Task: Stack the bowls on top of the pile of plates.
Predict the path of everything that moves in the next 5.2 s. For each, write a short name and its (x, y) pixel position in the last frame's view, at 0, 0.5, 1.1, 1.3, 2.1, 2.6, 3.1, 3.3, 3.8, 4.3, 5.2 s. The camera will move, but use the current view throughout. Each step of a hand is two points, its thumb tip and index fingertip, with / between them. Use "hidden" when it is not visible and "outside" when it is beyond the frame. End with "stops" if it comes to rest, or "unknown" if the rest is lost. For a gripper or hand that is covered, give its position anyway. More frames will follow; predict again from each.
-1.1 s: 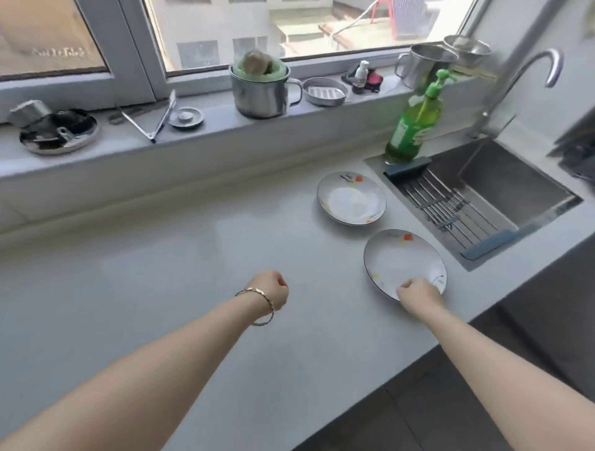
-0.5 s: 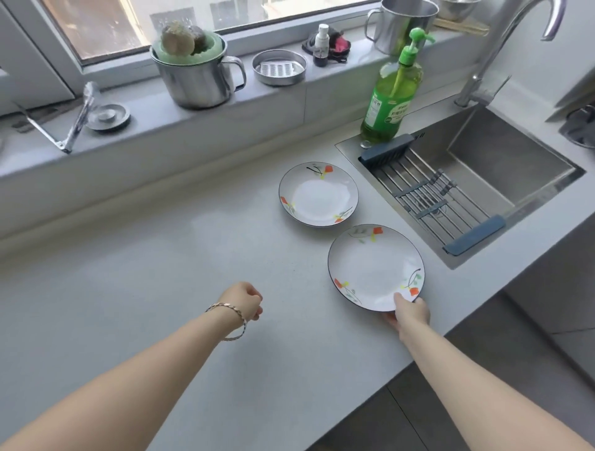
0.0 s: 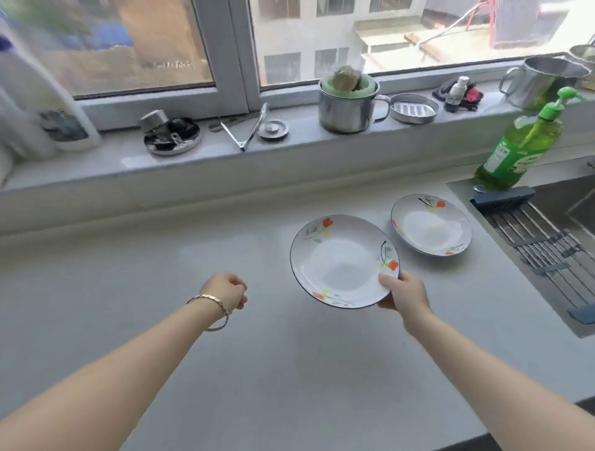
white floral bowl with dark rim: (344, 261) outside outside outside outside stops
white floral bowl with dark rim: (430, 225) (430, 225) (430, 225) (430, 225) (430, 225) (430, 225) (430, 225) (429, 224) (424, 229) (279, 238) outside
left hand: (236, 288)/(247, 291) outside outside outside outside (172, 302)/(187, 302) (346, 260)/(350, 263) (359, 249)/(363, 253) (328, 242)/(334, 246) (164, 283)/(176, 285) outside
right hand: (381, 278)/(375, 274) (64, 295)/(53, 300) outside outside (18, 369)/(43, 372) (290, 328)/(294, 330) (446, 261)/(451, 274) (446, 250)/(442, 262) (442, 254)/(438, 252) (319, 244)/(317, 245) outside

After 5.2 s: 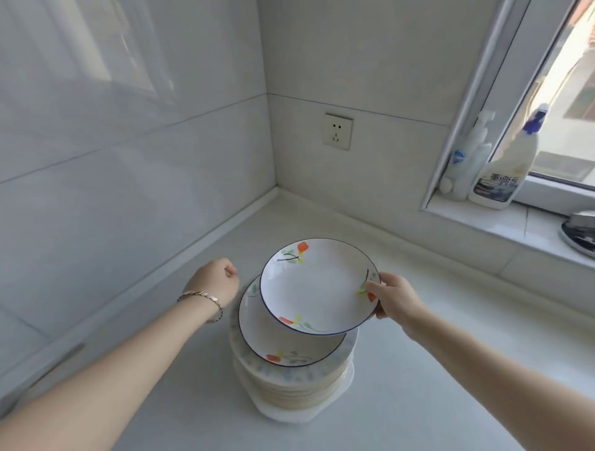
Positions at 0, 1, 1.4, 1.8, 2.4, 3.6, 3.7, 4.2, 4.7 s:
white floral bowl with dark rim: (289, 335) hidden hidden hidden hidden (281, 206) (282, 206) (282, 207) (279, 202)
white floral bowl with dark rim: (320, 285) (293, 309) (293, 309) (297, 312) (292, 246) (281, 181) stops
tall pile of plates: (293, 367) (293, 367) (294, 373) (297, 382) (293, 295) (281, 223) (282, 224) (281, 225) (280, 216)
left hand: (225, 276)/(236, 276) (205, 324)/(217, 319) (245, 399)/(250, 390) (250, 392)/(251, 386) (259, 315)/(258, 312) (262, 246)/(262, 242) (262, 246)/(263, 242) (263, 248)/(263, 246) (235, 210)/(224, 205)
right hand: (369, 290)/(371, 295) (378, 313)/(366, 315) (351, 379)/(344, 381) (346, 375)/(336, 372) (331, 293)/(325, 290) (316, 225)/(316, 226) (314, 232)/(313, 234) (311, 232)/(311, 236) (322, 213)/(319, 219)

